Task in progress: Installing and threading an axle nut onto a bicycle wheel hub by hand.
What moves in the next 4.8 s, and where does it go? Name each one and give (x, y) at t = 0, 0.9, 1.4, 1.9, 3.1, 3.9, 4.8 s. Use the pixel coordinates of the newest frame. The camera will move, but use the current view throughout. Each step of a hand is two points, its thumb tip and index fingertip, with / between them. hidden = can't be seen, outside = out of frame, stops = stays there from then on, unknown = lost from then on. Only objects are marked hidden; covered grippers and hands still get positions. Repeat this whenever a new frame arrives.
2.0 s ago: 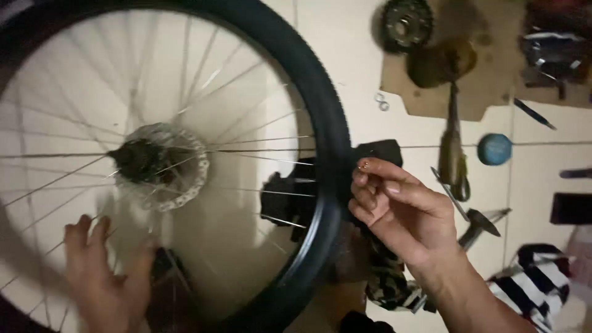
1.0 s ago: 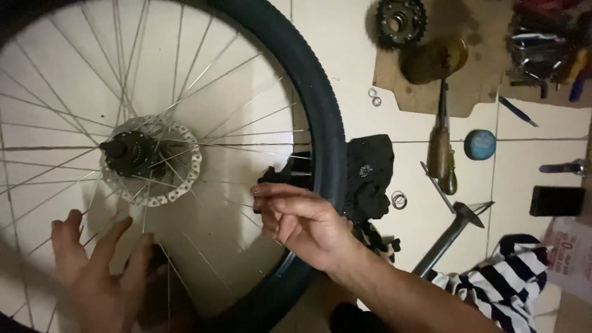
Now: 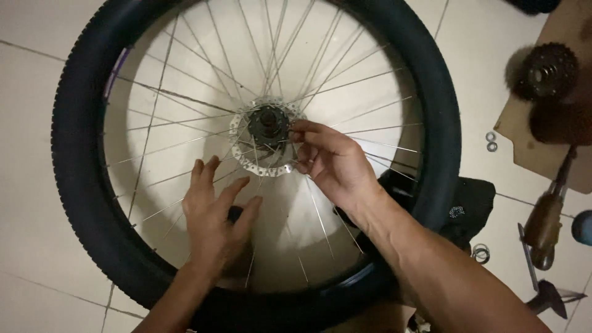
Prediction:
small metal nut: (291, 126) (283, 121) (280, 119) (280, 116) hidden hidden hidden
right hand: (305, 137)/(290, 124) (292, 133)/(281, 121) (288, 136)/(280, 122) (284, 138)/(279, 121) (281, 142)/(278, 141) (277, 150)/(280, 116) (278, 146)/(279, 116)

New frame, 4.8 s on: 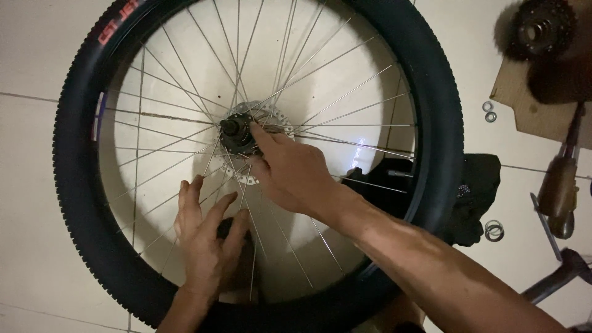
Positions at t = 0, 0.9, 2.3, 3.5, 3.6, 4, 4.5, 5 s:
bicycle wheel with black tire: (242, 135) (242, 136) (241, 136) (234, 144) (233, 145) (225, 151) (219, 157) (209, 157)
left hand: (244, 216)/(236, 196) (244, 215)/(234, 196) (243, 215)/(235, 198) (250, 228)/(247, 208) (247, 229)/(244, 210) (238, 233)/(240, 211) (226, 243)/(229, 216) (208, 242)/(216, 216)
right hand: (254, 158)/(253, 125) (258, 160)/(254, 127) (258, 169)/(257, 128) (423, 165)/(400, 147) (380, 162)/(371, 144) (324, 125)/(323, 119) (294, 131)/(298, 127) (282, 121)/(282, 118)

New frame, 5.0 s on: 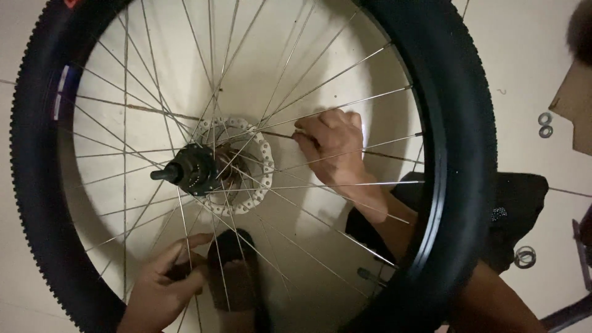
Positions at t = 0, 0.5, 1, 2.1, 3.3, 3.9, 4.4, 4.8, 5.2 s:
bicycle wheel with black tire: (207, 168) (208, 164) (216, 161) (171, 193) (180, 181) (174, 186) (175, 187) (181, 183) (180, 184)
small metal nut: hidden hidden hidden hidden (202, 173) (204, 173) (209, 169) stops
left hand: (207, 271)/(216, 239) (212, 266)/(221, 236) (211, 263)/(220, 233) (189, 211)/(137, 175) (192, 191)/(168, 160) (183, 195)/(166, 163) (181, 195)/(166, 164) (195, 191)/(169, 164) (194, 190)/(168, 164)
right hand: (297, 132)/(297, 129) (300, 130)/(299, 135) (367, 170)/(365, 186) (218, 200)/(219, 202) (201, 171)/(201, 174) (202, 172)/(206, 170) (207, 167)/(214, 164) stops

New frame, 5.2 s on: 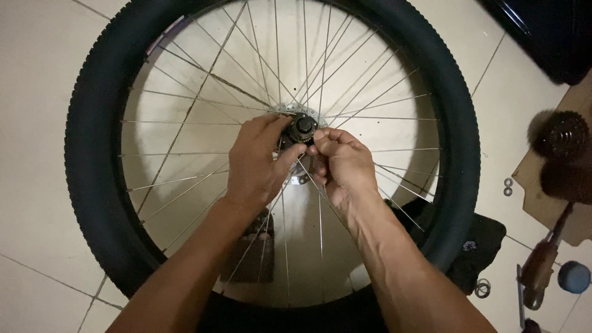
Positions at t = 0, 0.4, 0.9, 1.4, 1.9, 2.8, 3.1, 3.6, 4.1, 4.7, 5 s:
left hand: (307, 144)/(290, 121) (306, 144)/(289, 121) (305, 144)/(289, 121) (307, 146)/(290, 121) (306, 148)/(289, 122) (313, 160)/(286, 125) (292, 176)/(272, 145) (285, 181)/(279, 168) (284, 177)/(277, 162) (283, 179)/(277, 164) (281, 181)/(275, 167)
right hand: (316, 131)/(318, 133) (316, 131)/(317, 133) (317, 132)/(318, 133) (318, 134)/(319, 135) (317, 137)/(317, 137) (343, 147)/(335, 141) (492, 201)/(491, 182) (437, 239)/(444, 215) (393, 167)/(388, 153) (376, 134)/(377, 127) (369, 128)/(371, 124)

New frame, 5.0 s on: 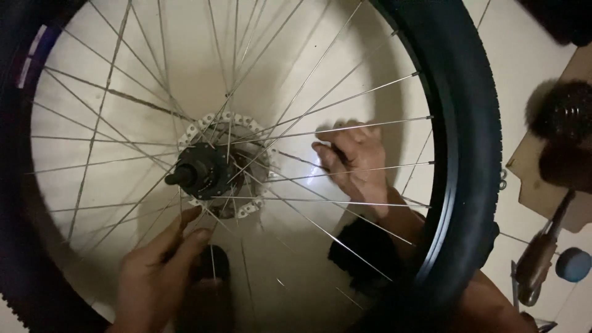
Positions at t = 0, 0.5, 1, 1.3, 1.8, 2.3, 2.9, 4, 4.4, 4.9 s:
bicycle wheel with black tire: (209, 169) (211, 168) (212, 166) (211, 167) (223, 178) (220, 182) (215, 185) stops
small metal nut: hidden hidden hidden hidden hidden (235, 184) (228, 183) (227, 196) hidden hidden
left hand: (207, 231)/(203, 209) (206, 231)/(201, 208) (204, 232)/(198, 210) (203, 235)/(201, 214) (210, 239)/(208, 210) (208, 240)/(208, 216) (208, 248)/(204, 221) stops
right hand: (319, 144)/(320, 138) (328, 141)/(329, 141) (368, 158)/(370, 146) (488, 213)/(486, 214) (340, 256)/(329, 261) (239, 184)/(235, 202) (232, 182)/(227, 195) (232, 197)/(223, 204) (233, 214)/(223, 200) (229, 230)/(223, 196)

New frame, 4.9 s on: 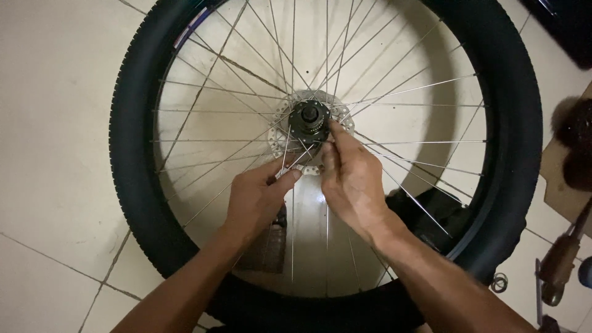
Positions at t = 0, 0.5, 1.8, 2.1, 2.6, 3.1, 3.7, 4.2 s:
right hand: (330, 145)/(328, 123) (319, 149)/(323, 121) (316, 152)/(325, 119) (317, 155)/(325, 123) (319, 154)/(327, 116) (320, 153)/(324, 117) stops

